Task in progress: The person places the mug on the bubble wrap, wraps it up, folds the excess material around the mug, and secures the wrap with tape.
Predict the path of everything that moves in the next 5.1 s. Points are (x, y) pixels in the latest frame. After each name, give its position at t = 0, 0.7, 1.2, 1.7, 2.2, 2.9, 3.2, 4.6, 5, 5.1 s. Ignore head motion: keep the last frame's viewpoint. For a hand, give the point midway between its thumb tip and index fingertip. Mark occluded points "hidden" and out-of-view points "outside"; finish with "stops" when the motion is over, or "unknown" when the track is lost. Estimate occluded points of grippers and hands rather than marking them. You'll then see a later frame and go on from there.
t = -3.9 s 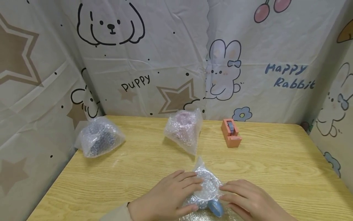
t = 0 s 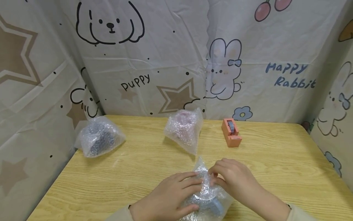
light blue mug: (206, 192) (203, 191) (203, 192) (207, 181) (211, 173) stops
clear bubble wrap sheet: (207, 200) (197, 201) (196, 201) (185, 198) (186, 190) (197, 185) (202, 184) (208, 183) stops
left hand: (197, 193) (176, 201) unknown
right hand: (204, 177) (205, 185) (205, 185) (203, 182) (209, 173) (205, 174) (205, 174) (208, 177) stops

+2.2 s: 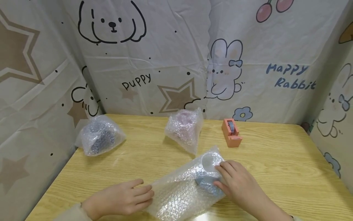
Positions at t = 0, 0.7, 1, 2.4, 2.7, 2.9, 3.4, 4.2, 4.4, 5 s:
clear bubble wrap sheet: (186, 189) (197, 184) (202, 183) (208, 182) (207, 181) (207, 180) (209, 180) (211, 181) (211, 181) hidden
left hand: (147, 196) (167, 189) (183, 179) (208, 154) (203, 162) (202, 162) (204, 164) (206, 168) (207, 169) unknown
right hand: (209, 172) (205, 174) (205, 174) (208, 177) (208, 175) (209, 175) (212, 176) (215, 170) (215, 170) (225, 143)

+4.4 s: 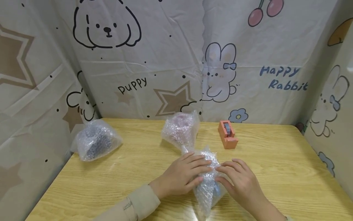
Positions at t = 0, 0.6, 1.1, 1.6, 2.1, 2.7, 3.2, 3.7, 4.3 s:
strip of clear tape: hidden hidden hidden hidden (231, 134) (231, 135) (233, 136) (234, 140) (233, 142)
right hand: (211, 172) (221, 144) (227, 137) (226, 138) (226, 135) (228, 135) (229, 139) (228, 144) (227, 147)

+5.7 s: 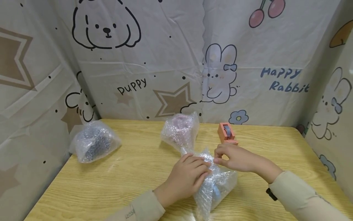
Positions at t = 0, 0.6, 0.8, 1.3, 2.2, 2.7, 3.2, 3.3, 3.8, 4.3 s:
right hand: (212, 160) (213, 161) (212, 161) (211, 163) (218, 161) (219, 160) (223, 156) (225, 154) (232, 137) (227, 140)

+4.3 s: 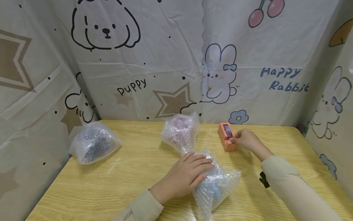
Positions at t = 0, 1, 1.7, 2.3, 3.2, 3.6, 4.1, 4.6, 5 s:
strip of clear tape: hidden (231, 136) (233, 138) (233, 143) (234, 147) (232, 154) (228, 160) (221, 165) (222, 169)
right hand: (227, 140) (225, 137) (229, 141) (227, 146) (228, 148) (227, 151) (224, 162) (219, 164) (219, 168)

